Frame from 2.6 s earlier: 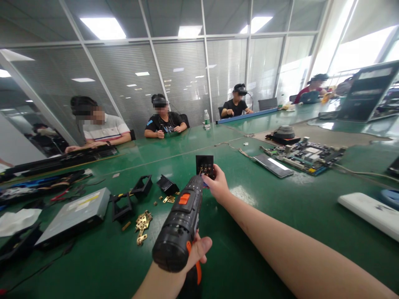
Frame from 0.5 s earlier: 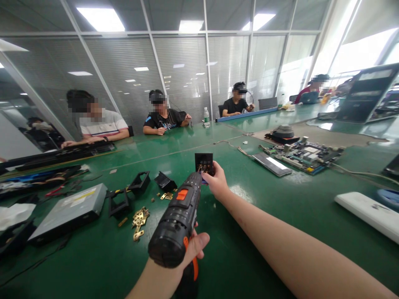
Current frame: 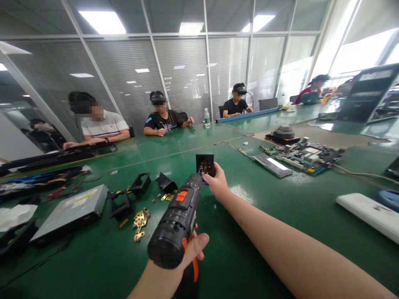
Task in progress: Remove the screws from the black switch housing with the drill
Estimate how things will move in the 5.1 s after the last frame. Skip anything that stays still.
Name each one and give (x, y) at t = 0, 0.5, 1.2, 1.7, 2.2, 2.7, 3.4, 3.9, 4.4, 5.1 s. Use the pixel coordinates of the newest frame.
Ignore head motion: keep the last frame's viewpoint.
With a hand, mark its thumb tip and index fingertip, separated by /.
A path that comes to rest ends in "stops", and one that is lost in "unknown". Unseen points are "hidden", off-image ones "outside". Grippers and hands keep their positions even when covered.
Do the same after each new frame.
black and orange cordless drill: (178, 218) (178, 218) (178, 219) (179, 217) (178, 215) (179, 214) (168, 216) (170, 219) (171, 222) (172, 223)
left hand: (210, 234)/(199, 230) (209, 233)/(198, 230) (208, 234)/(197, 230) (208, 234)/(199, 221) (205, 229)/(197, 220) (200, 226)/(194, 214) (196, 225)/(190, 214) (200, 226)/(194, 221) (199, 227)/(194, 226) (198, 228)/(195, 231)

